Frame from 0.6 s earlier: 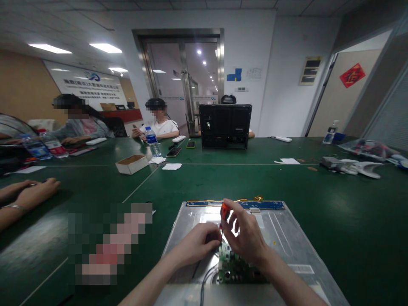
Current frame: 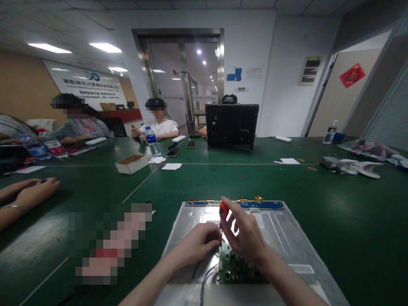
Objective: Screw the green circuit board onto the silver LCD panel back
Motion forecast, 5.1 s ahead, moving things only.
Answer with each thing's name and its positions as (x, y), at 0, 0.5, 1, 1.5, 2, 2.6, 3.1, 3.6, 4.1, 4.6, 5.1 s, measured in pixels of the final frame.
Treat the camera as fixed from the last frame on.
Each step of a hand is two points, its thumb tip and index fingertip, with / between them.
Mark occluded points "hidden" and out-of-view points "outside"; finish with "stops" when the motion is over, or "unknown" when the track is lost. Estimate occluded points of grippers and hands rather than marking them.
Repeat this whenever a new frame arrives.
right hand: (225, 222)/(221, 200) (222, 221)/(222, 207) (227, 220)/(224, 200) (226, 221)/(223, 199) (203, 220)/(219, 218) (210, 221)/(221, 218) (214, 218)/(223, 214) (211, 223)/(221, 216) (216, 227)/(219, 215) (219, 224)/(221, 214) (225, 218)/(221, 212)

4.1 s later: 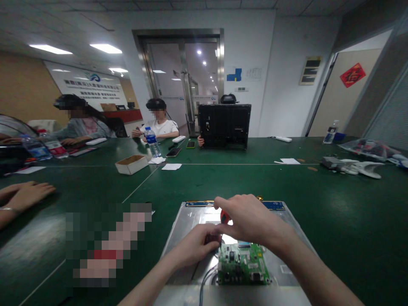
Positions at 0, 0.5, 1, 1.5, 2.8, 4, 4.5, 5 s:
right hand: (215, 228)/(219, 216) (219, 225)/(220, 215) (224, 219)/(221, 212) (221, 219)/(221, 214) (217, 218)/(221, 213) (215, 227)/(218, 219) (212, 222)/(223, 220) (214, 222)/(224, 222)

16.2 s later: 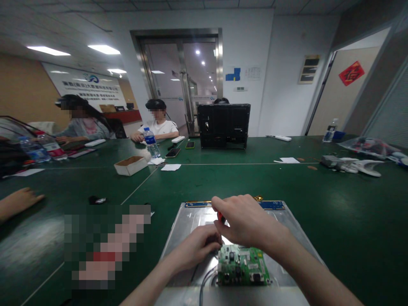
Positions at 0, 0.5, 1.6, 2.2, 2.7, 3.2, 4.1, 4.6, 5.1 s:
orange and black screwdriver: (221, 219) (221, 220) (221, 219) (221, 219) (221, 218) (221, 218) (222, 216) (226, 213) (230, 211)
left hand: (217, 248)/(219, 248) (217, 248)/(218, 249) (218, 246)/(219, 248) (217, 248)/(219, 248) (216, 248)/(220, 249) (217, 247)/(218, 249) (217, 248)/(220, 249) (216, 249)/(219, 245) (196, 221)/(196, 223)
right hand: (220, 220)/(219, 216) (221, 221)/(218, 218) (223, 220)/(218, 216) (220, 220)/(218, 215) (221, 219)/(218, 215) (219, 219)/(217, 215) (217, 218)/(221, 215) (221, 214)/(224, 211) (226, 212)/(228, 207)

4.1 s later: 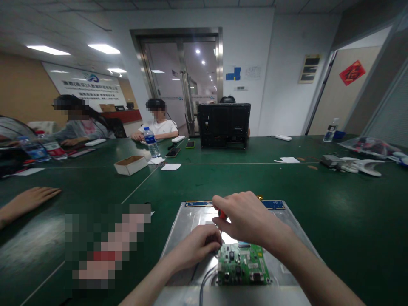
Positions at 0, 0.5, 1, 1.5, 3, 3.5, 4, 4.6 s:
orange and black screwdriver: (222, 216) (226, 213) (230, 211) (242, 220) (250, 225) (250, 227) (249, 232) (248, 234)
left hand: (217, 247)/(220, 249) (216, 248)/(219, 245) (197, 221)/(196, 223) (228, 195)/(226, 201) (210, 226)/(214, 228) (208, 232)/(212, 234) (209, 249)/(213, 245) (218, 270)/(219, 266)
right hand: (217, 218)/(221, 215) (221, 214)/(224, 211) (226, 212)/(228, 207) (240, 210)/(244, 212) (249, 213)/(252, 215) (250, 213)/(254, 216) (246, 220)/(250, 223) (247, 220)/(251, 221)

